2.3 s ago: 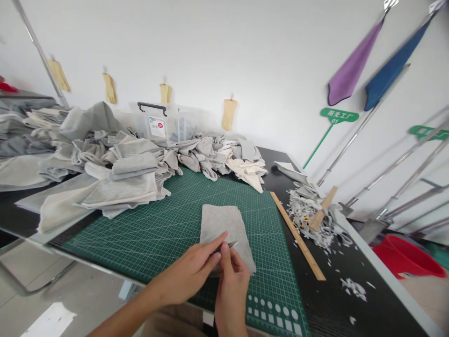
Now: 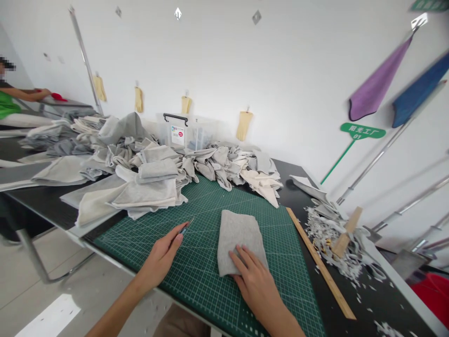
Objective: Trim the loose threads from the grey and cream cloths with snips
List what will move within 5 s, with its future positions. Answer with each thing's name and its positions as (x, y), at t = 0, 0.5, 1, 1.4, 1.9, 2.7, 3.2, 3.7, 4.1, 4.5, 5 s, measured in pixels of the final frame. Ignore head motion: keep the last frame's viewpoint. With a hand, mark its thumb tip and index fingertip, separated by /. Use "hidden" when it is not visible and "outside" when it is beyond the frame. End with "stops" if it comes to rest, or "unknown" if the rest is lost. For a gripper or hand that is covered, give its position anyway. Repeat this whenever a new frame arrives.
blue-handled thread snips: (184, 228) (185, 231) (182, 228) (186, 230) (224, 211) (229, 199) (228, 201) (226, 199) (218, 195) (216, 195) (241, 215)
folded grey cloth: (241, 241) (238, 186) (148, 177) (147, 183) stops
square grey hemmed cloth: hidden hidden hidden hidden hidden (219, 165) (219, 169) (248, 143) (254, 216) (232, 260) (232, 262)
left hand: (184, 234)/(188, 224) (181, 238)/(187, 225) (179, 235)/(185, 223) (180, 240)/(186, 225) (219, 215)/(226, 206) (227, 201)/(232, 199) (226, 203)/(233, 199) (226, 199)/(231, 198) (220, 195)/(224, 195) (218, 196)/(220, 195) (236, 219)/(243, 210)
right hand: (240, 274)/(229, 255) (247, 187)/(247, 179) (158, 172)/(153, 160) (229, 198)/(225, 192) (254, 220)/(250, 213) (251, 187)/(251, 184) (219, 168)/(219, 168) (262, 130)/(261, 129) (274, 193)/(266, 192) (261, 239)/(259, 234) (254, 234)/(251, 231)

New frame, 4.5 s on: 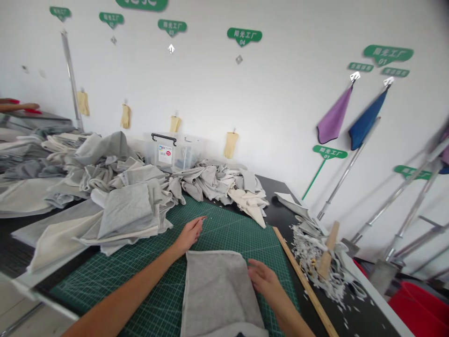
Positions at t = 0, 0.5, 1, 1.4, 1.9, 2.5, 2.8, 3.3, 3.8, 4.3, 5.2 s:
blue-handled thread snips: (203, 219) (228, 243) (234, 261) (240, 264) (240, 264) (237, 263) (237, 263) (237, 263) (237, 262) (236, 263) (238, 270)
left hand: (204, 220)/(207, 219) (223, 249)/(230, 237) (236, 268)/(239, 249) (240, 274)/(244, 251) (237, 273)/(244, 252) (239, 270)/(243, 250) (237, 272)/(240, 250) (240, 271)/(244, 251) (240, 272)/(243, 251) (240, 270)/(245, 258) (236, 264)/(244, 257)
right hand: (249, 267)/(247, 261) (241, 264)/(238, 260) (238, 263)/(232, 260) (242, 262)/(237, 257) (241, 263)/(238, 252) (240, 264)/(236, 253) (240, 267)/(237, 255) (241, 269)/(239, 254) (241, 268)/(238, 253) (239, 267)/(237, 257) (239, 271)/(236, 263)

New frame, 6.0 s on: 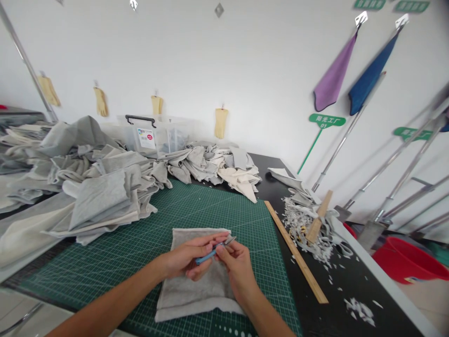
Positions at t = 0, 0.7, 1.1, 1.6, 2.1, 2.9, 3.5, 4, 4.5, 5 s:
blue-handled thread snips: (215, 251) (202, 255) (193, 249) (191, 255) (198, 254) (199, 259) (198, 252) (193, 256) (203, 252) (202, 252)
left hand: (214, 244)/(227, 234) (200, 248)/(213, 236) (191, 242)/(205, 230) (191, 250)/(207, 237) (199, 247)/(213, 237) (199, 250)/(212, 239) (198, 244)/(211, 234) (197, 247)/(209, 236) (203, 247)/(216, 236) (201, 245)/(216, 234)
right hand: (217, 248)/(216, 241) (204, 250)/(201, 246) (193, 245)/(191, 240) (192, 251)/(189, 249) (199, 248)/(197, 245) (200, 252)/(198, 246) (200, 245)/(197, 245) (196, 250)/(195, 248) (204, 246)/(203, 242) (201, 248)/(202, 247)

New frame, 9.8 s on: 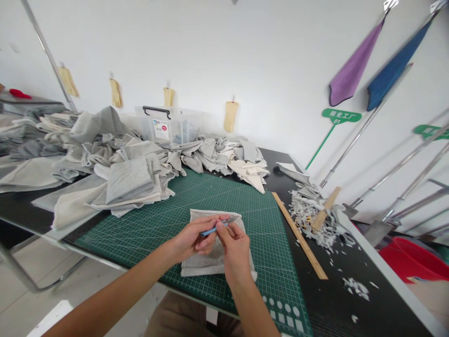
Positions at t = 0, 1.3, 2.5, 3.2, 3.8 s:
blue-handled thread snips: (220, 227) (220, 234) hidden (213, 323) (214, 316)
left hand: (217, 222)/(229, 216) (218, 227)/(231, 222) (196, 298)/(205, 260) outside outside

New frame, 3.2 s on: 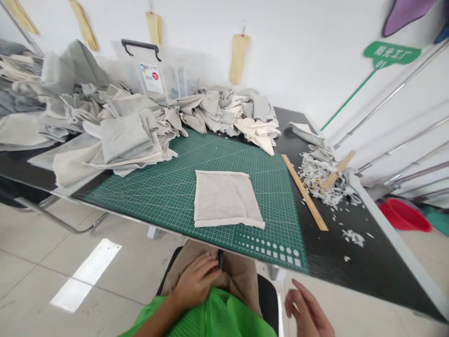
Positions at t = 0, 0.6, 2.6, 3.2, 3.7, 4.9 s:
blue-handled thread snips: (220, 259) (221, 254) hidden hidden (264, 191) (216, 156)
square grey hemmed cloth: (226, 198) (226, 198) (218, 190) (110, 100) (124, 132) (124, 132)
light grey cloth: (261, 107) (261, 107) (261, 107) (261, 107) (261, 107) (255, 100)
left hand: (208, 281)/(222, 276) (228, 274)/(223, 267) (231, 194)/(239, 189) (95, 58)/(99, 55) (249, 169)/(251, 160) (213, 147)/(225, 158)

